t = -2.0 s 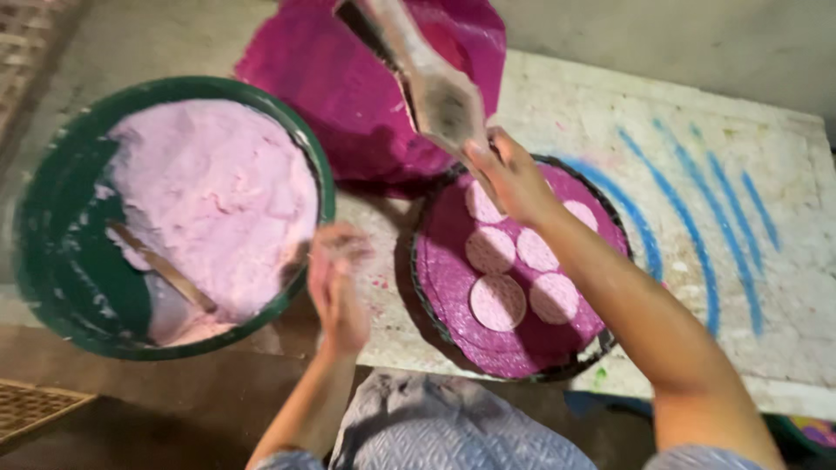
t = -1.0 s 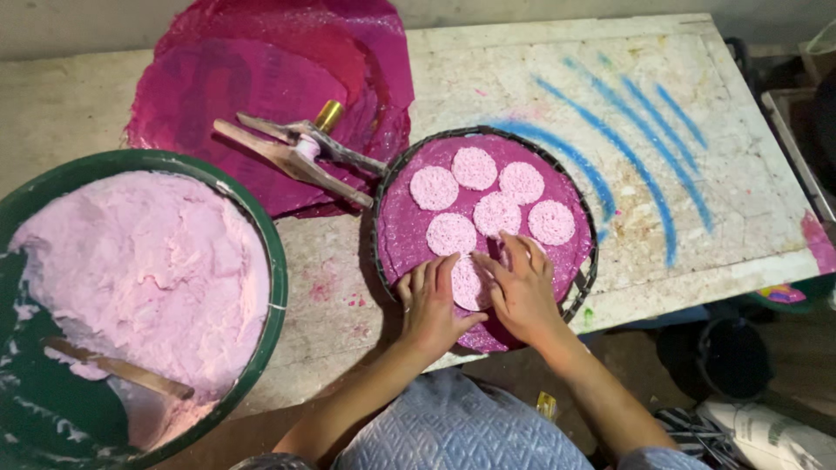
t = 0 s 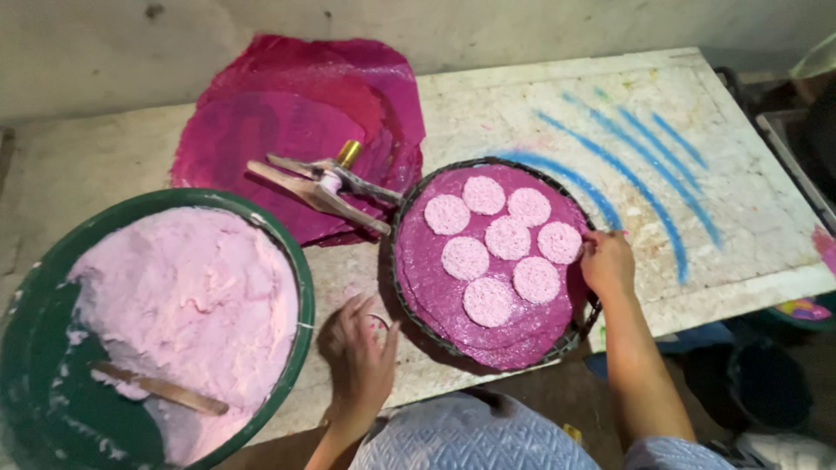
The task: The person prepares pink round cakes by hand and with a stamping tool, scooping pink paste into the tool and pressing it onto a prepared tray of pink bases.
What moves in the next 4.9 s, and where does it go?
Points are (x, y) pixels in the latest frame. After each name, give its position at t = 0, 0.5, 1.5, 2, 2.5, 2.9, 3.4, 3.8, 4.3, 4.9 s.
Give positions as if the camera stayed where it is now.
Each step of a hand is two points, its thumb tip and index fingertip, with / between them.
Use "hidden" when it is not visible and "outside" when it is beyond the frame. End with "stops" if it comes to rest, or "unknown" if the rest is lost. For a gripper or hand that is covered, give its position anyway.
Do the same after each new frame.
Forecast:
wooden hand press with brass nozzle: (327, 185) (327, 185) (327, 185) (327, 185) (327, 185) (327, 185) (353, 119) (492, 213) (448, 257) (453, 248)
white ring mold: (371, 332) hidden hidden hidden (362, 323) (362, 323) (439, 294) (449, 284) stops
magenta sheet with eight pink cakes: (494, 258) (490, 258) (658, 131) (668, 120) (675, 113) stops
left hand: (397, 329)/(371, 302) (402, 258)/(394, 258) (627, 96)/(631, 72) (630, 105)/(632, 86) (484, 227)/(469, 206) (349, 348)/(316, 354) (415, 297)/(407, 298) (390, 227)/(408, 199) (322, 258)/(348, 252) (349, 243)/(365, 240)
right hand: (586, 242)/(586, 236) (585, 242)/(588, 237) (798, 79)/(795, 77) (800, 107)/(803, 99) (635, 135)/(632, 125) (384, 221)/(386, 158) (399, 168)/(393, 165) (556, 232)/(526, 260) (492, 240)/(532, 275) (490, 240)/(528, 255)

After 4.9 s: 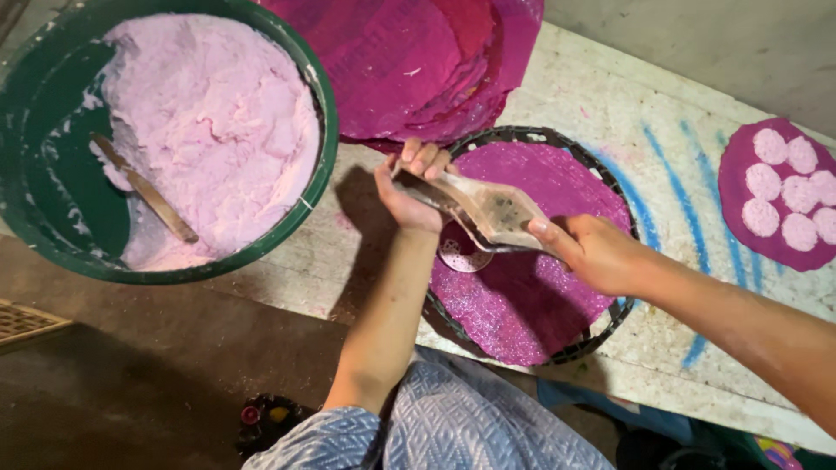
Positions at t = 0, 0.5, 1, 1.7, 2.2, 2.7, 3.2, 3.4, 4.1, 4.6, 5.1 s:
wooden hand press with brass nozzle: (490, 215) (471, 230) (486, 215) (645, 253) (687, 263) (538, 426) (127, 291) (60, 215) outside outside outside
white ring mold: (465, 247) (465, 247) (465, 247) (469, 258) (492, 205) stops
wooden spatula: (144, 188) (144, 188) (144, 188) (144, 188) (144, 188) (144, 188) hidden hidden hidden (119, 206) (72, 169)
left hand: (388, 158)/(405, 163) (364, 165)/(384, 173) (383, 151)/(402, 162) (477, 294)/(463, 221) (575, 275)/(596, 189) (490, 414)/(506, 386) (65, 332)/(129, 308) (86, 284)/(125, 262) outside outside (44, 188)/outside
right hand: (532, 226)/(560, 261) (511, 237)/(536, 281) (526, 223)/(549, 255) (678, 308)/(613, 289) (675, 334)/(659, 311) (611, 437)/(623, 389) (387, 208)/(361, 192) (171, 57)/(93, 14) (165, 127)/(178, 126) (164, 195)/(176, 198) (173, 179)/(174, 180)

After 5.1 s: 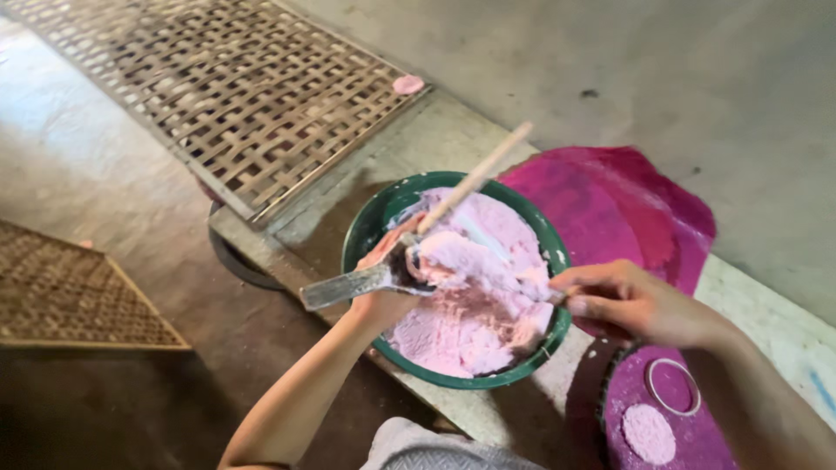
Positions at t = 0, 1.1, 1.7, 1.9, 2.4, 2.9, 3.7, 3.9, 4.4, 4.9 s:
wooden hand press with brass nozzle: (411, 258) (409, 269) (416, 264) (416, 264) (407, 251) (406, 231) (556, 293) (683, 395) outside outside
wooden spatula: (522, 285) (498, 294) (494, 288) (499, 258) (498, 281) (474, 293) (457, 302) stops
round black tray with magenta liner: (686, 418) (686, 418) (686, 418) (686, 418) (686, 418) (686, 418) (686, 418) (686, 418) (686, 418) (703, 462)
left hand: (434, 274)/(421, 228) (429, 292)/(433, 256) (424, 267)/(422, 229) (416, 265)/(411, 216) (419, 262)/(420, 245) (424, 246)/(407, 213) (515, 350)/(528, 334) (604, 423)/(623, 377) outside (708, 395)/(709, 357)
right hand: (566, 307)/(543, 303) (558, 312)/(517, 294) (548, 305)/(525, 288) (598, 292)/(558, 263) (547, 312)/(534, 295) (499, 318)/(490, 292) (648, 305)/(594, 237) outside/(791, 292) outside outside

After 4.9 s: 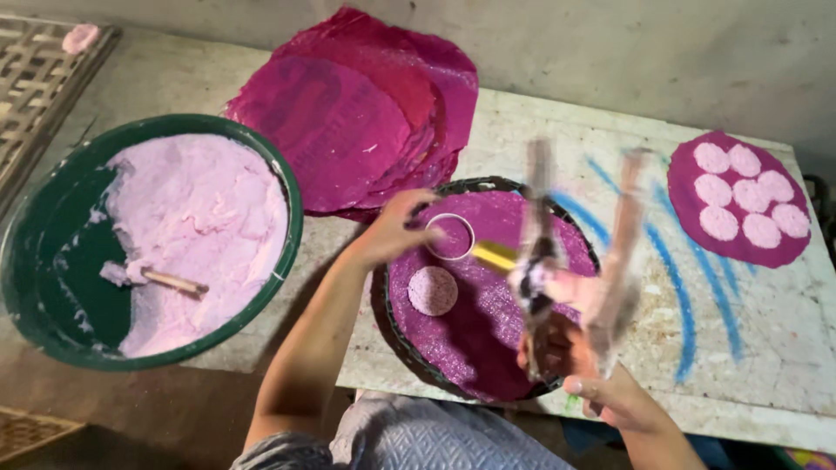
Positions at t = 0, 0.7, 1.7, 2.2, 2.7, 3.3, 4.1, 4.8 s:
wooden hand press with brass nozzle: (572, 285) (585, 283) (494, 276) (487, 253) (463, 250) (462, 232) (474, 233) (570, 249)
white ring mold: (449, 236) (449, 236) (449, 236) (449, 236) (449, 236) (449, 236) (449, 236) (449, 271)
round black tray with magenta liner: (494, 290) (496, 279) (501, 270) stops
left hand: (442, 239)/(440, 204) (429, 305)/(437, 282) (385, 206)/(412, 182) (385, 183)/(411, 171) (372, 181)/(391, 176) (385, 155)/(401, 156) (396, 159)/(415, 162) (448, 306)/(454, 237)
right hand: (570, 386)/(534, 328) (562, 370)/(541, 317) (578, 319)/(546, 335) (553, 284)/(544, 315) (510, 270)/(513, 319) (503, 260)/(506, 291) (519, 262)/(522, 295) (615, 299)/(561, 275)

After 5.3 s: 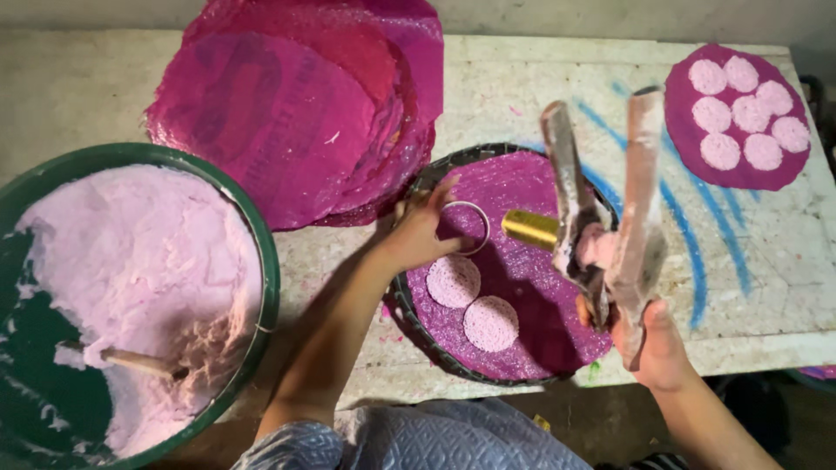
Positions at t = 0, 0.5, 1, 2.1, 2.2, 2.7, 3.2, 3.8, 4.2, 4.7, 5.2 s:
wooden hand press with brass nozzle: (604, 245) (499, 203) (465, 212) (463, 195) (470, 195) (505, 186) (661, 268) (640, 300) (509, 459) (173, 461) outside
white ring mold: (461, 228) (454, 233) (454, 233) (454, 233) (454, 233) (454, 233) (467, 232) (492, 200) stops
left hand: (467, 250)/(449, 170) (372, 127)/(404, 131) (365, 162)/(382, 165) (374, 138)/(389, 143) (378, 141)/(393, 146) (439, 199)/(432, 177) (482, 256)/(456, 196) (565, 309)/(581, 219) outside/(518, 435) (156, 468)/(175, 449) outside
right hand: (666, 307)/(590, 280) (551, 203)/(550, 257) (511, 209)/(534, 256) (513, 198)/(534, 234) (514, 201)/(536, 236) (569, 242)/(533, 251) (698, 329)/(629, 303) (670, 377)/(654, 344) outside/(582, 417) (327, 450)/(324, 418) (104, 337)/(111, 286)

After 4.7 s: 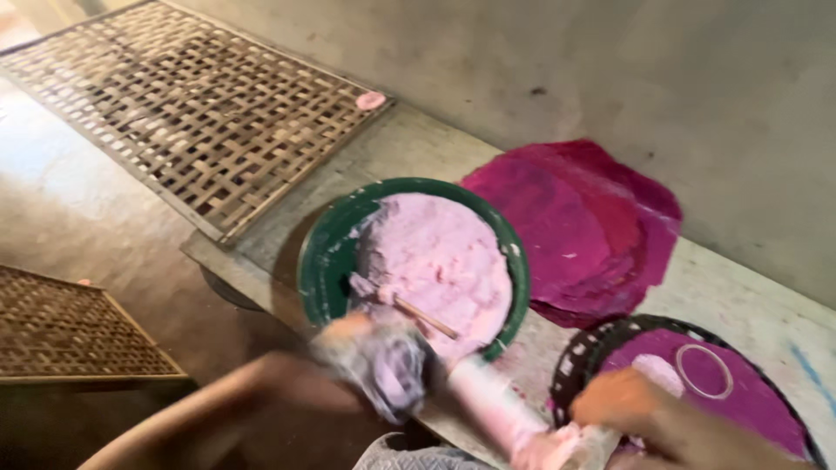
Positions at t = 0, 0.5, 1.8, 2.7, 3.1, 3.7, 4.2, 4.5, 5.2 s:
wooden hand press with brass nozzle: (438, 385) (323, 242) (340, 249) (370, 274) (360, 270) (336, 231) (353, 219) (329, 185) outside
wooden spatula: (411, 311) (411, 311) (420, 309) (379, 278) (359, 262) (366, 261) (378, 271) (374, 283) (413, 307)
left hand: (396, 386)/(403, 385) (336, 272)/(341, 265) (354, 260)/(342, 232) (383, 293)/(386, 268) (367, 281)/(358, 240) (352, 233)/(333, 206) (355, 227)/(349, 194) (340, 215)/(346, 195) outside/(634, 465)
right hand: (597, 443)/(592, 422) (428, 285)/(443, 258) (485, 333)/(464, 310) (404, 307)/(402, 294) (436, 293)/(432, 282) (401, 297)/(392, 262) (405, 300)/(405, 276) (418, 322)/(416, 282) outside

